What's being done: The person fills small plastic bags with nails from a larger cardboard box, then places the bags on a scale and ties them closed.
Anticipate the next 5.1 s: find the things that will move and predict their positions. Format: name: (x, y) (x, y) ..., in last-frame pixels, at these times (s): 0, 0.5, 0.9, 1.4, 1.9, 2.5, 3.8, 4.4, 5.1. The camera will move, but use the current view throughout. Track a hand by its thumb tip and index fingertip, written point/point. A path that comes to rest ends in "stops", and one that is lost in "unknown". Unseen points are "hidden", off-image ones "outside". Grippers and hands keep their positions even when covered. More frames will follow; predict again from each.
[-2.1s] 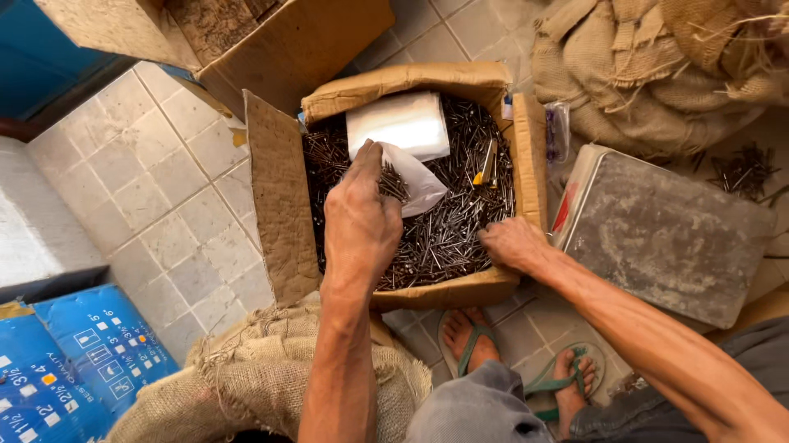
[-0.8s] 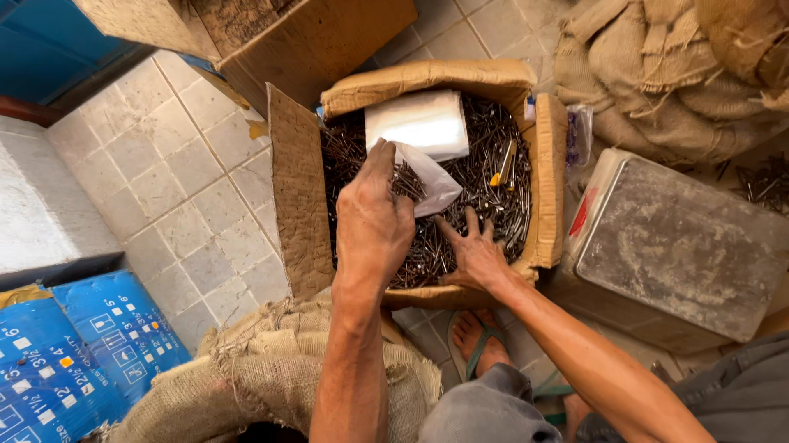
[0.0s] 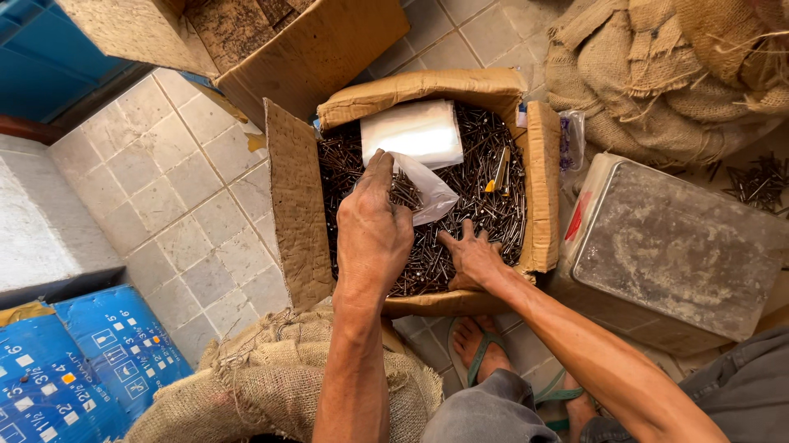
clear plastic bag of nails: (419, 191) (421, 191) (418, 191) (422, 193) (369, 184) (413, 194) (416, 205) (368, 199) (370, 201)
handful of nails: hidden hidden (453, 249) (503, 183) (417, 167) hidden hidden hidden hidden
left hand: (393, 205)/(393, 147) (394, 206)/(394, 150) (389, 206)/(389, 150) (398, 211)/(402, 155) (395, 219)/(408, 162) (391, 204)/(398, 167) (407, 190)/(392, 234) (324, 200)/(326, 216) (339, 197)/(340, 215)
right hand: (453, 288)/(443, 236) (459, 280)/(444, 242) (460, 273)/(454, 237) (519, 210)/(515, 174) (412, 185)/(428, 167) (440, 194)/(422, 191) (471, 246)/(470, 247) (460, 230)/(459, 229) (420, 198)/(418, 199)

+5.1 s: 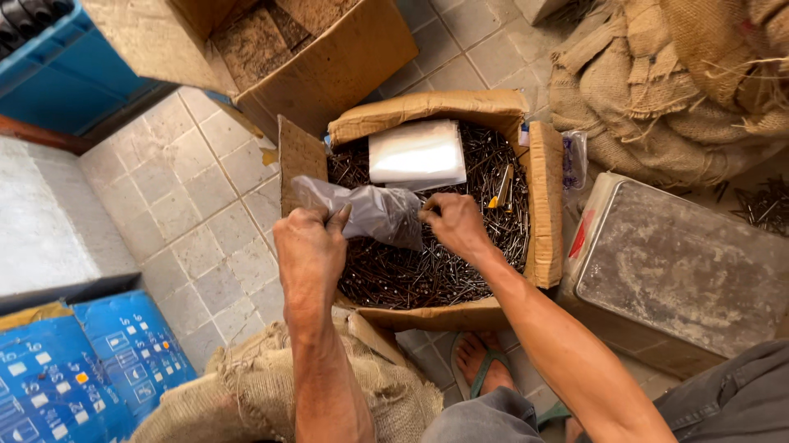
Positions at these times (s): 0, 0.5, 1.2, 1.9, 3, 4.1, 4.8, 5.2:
clear plastic bag of nails: (376, 213) (377, 215) (374, 213) (424, 223) (696, 276) (678, 272) (445, 252) (466, 268)
left hand: (346, 209)/(346, 226) (349, 208)/(349, 224) (348, 204)/(346, 223) (429, 203)/(414, 230) (658, 234)/(646, 241) (775, 267)/(738, 276) (430, 269)/(417, 271) (457, 230)/(432, 240)
right hand: (426, 213)/(424, 214) (412, 204)/(411, 205) (433, 199)/(430, 198) (479, 247)/(478, 238) (732, 290)/(738, 292) (676, 273)/(642, 258) (446, 242)/(448, 249) (508, 271)/(511, 288)

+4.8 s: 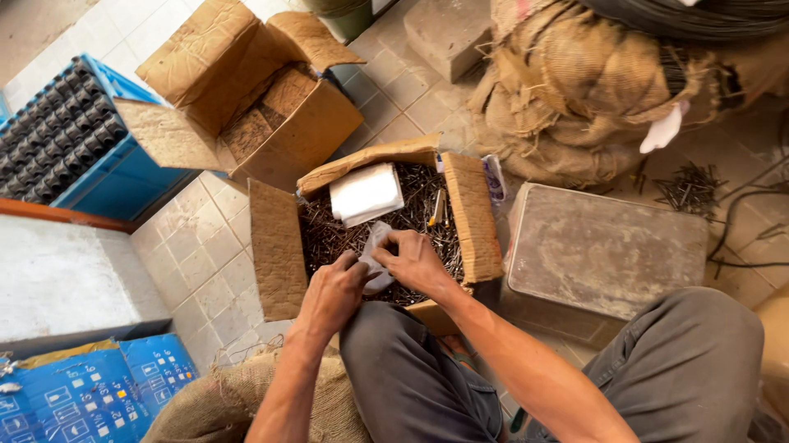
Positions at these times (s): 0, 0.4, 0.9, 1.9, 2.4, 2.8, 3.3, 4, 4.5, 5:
clear plastic bag of nails: (376, 258) (389, 267) (397, 259) (410, 268) (403, 265) (385, 262) (375, 259) (400, 256) (408, 269) (411, 267)
small bunch of nails: hidden hidden hidden hidden hidden (407, 250) (425, 187) hidden hidden hidden
left hand: (369, 274)/(361, 278) (375, 238)/(364, 250) (380, 260)/(386, 239) (384, 269)/(403, 249) (380, 261)/(399, 244) (365, 254)/(381, 233) (340, 259)/(352, 235) (378, 253)/(382, 213) (385, 262)/(397, 216) (383, 259)/(395, 213)
right hand: (368, 248)/(376, 255) (421, 265)/(427, 279) (402, 264)/(402, 269) (392, 261)/(395, 258) (389, 266)/(397, 277) (410, 257)/(400, 244) (424, 194)/(429, 176) (416, 269)/(414, 272) (418, 276)/(418, 268) (407, 271)/(413, 277)

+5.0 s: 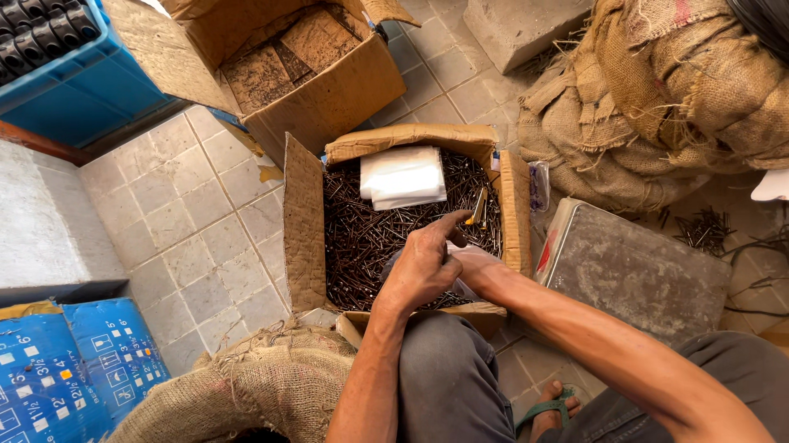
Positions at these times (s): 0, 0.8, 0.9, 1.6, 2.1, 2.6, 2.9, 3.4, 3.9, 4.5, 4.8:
clear plastic bag of nails: (459, 271) (458, 257) (458, 258) (453, 264) (470, 264) (465, 261) (489, 264) (707, 287) (726, 308) (710, 328) (694, 325)
left hand: (448, 260)/(472, 211) (447, 259)/(467, 208) (448, 257)/(466, 208) (422, 251)/(431, 254) (477, 296)/(460, 223) (451, 285)/(444, 275) (484, 264)/(467, 269) (688, 286)/(669, 277) (696, 298)/(677, 294) (686, 332)/(678, 327) (679, 347)/(678, 340)
right hand: (439, 270)/(442, 277) (474, 253)/(473, 251) (476, 255)/(473, 251) (483, 223)/(475, 201) (489, 226)/(483, 224) (515, 296)/(512, 291) (534, 327)/(530, 321) (670, 306)/(674, 294) (759, 304)/(775, 282) (735, 321)/(730, 317) (727, 329)/(725, 325)

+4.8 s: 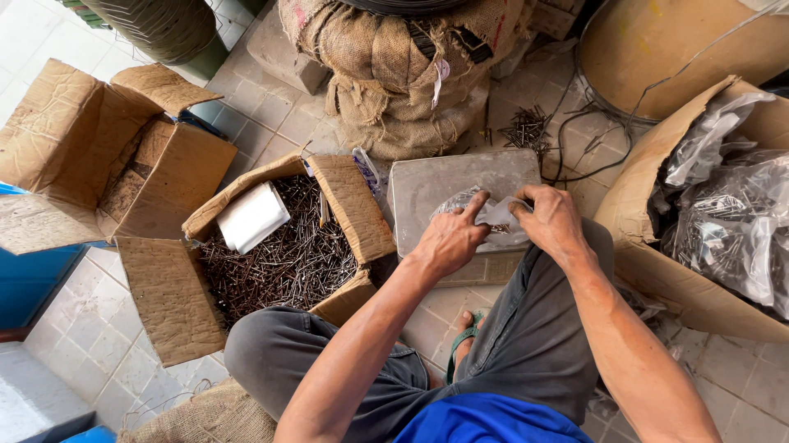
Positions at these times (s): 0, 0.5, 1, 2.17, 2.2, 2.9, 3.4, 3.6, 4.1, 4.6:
clear plastic bag of nails: (488, 215) (483, 216) (480, 218) (460, 208) (460, 207) (459, 202) (457, 217) (454, 216) (461, 219) (464, 223)
left hand: (482, 238)/(482, 233) (490, 246)/(489, 243) (495, 265)/(507, 242) (431, 200)/(423, 202) (433, 200)/(424, 202) (441, 184)/(431, 170) (434, 189)/(427, 185) (430, 187)/(427, 184) (451, 216)/(439, 212) (440, 204)/(440, 221)
right hand: (512, 205)/(513, 203) (519, 216)/(515, 210) (518, 226)/(520, 205) (511, 199)/(490, 181) (511, 197)/(493, 183) (475, 179)/(492, 152) (487, 205)/(478, 194) (466, 226)/(469, 201) (473, 201)/(483, 204) (466, 230)/(489, 189)

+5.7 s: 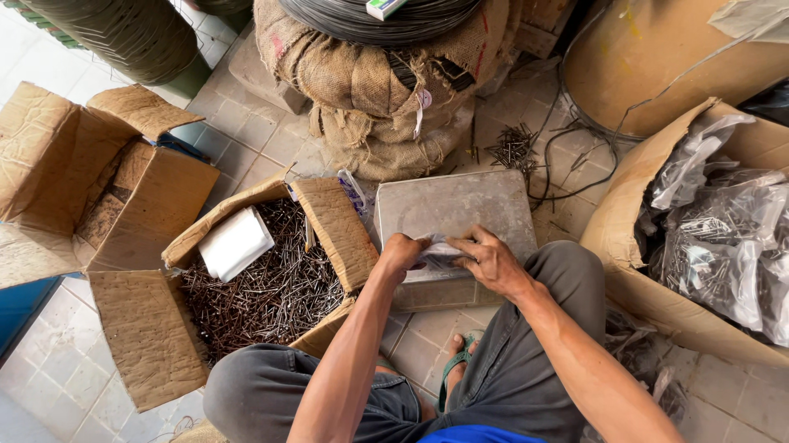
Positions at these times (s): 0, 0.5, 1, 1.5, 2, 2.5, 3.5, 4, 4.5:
clear plastic bag of nails: (440, 251) (443, 247) (456, 252) (461, 249) (454, 237) (456, 237) (445, 249) (436, 256) (442, 249)
metal stapler with yellow end: (309, 235) (309, 235) (309, 235) (318, 231) (291, 246) (469, 198) (470, 213) (450, 231) (460, 212)
left hand: (433, 239)/(424, 250) (423, 243)/(403, 244) (454, 253)/(450, 256) (455, 247)/(452, 249) (429, 237)/(425, 240) (453, 252)/(451, 252) (439, 262)/(438, 254) (436, 257)/(435, 252) (437, 252)/(434, 255)
right hand: (452, 262)/(446, 241) (452, 251)/(452, 251) (463, 246)/(468, 243) (313, 252)/(315, 242) (293, 258)/(301, 239) (463, 183)/(459, 200) (458, 204)/(470, 234) (430, 226)/(444, 245) (441, 205)/(445, 228)

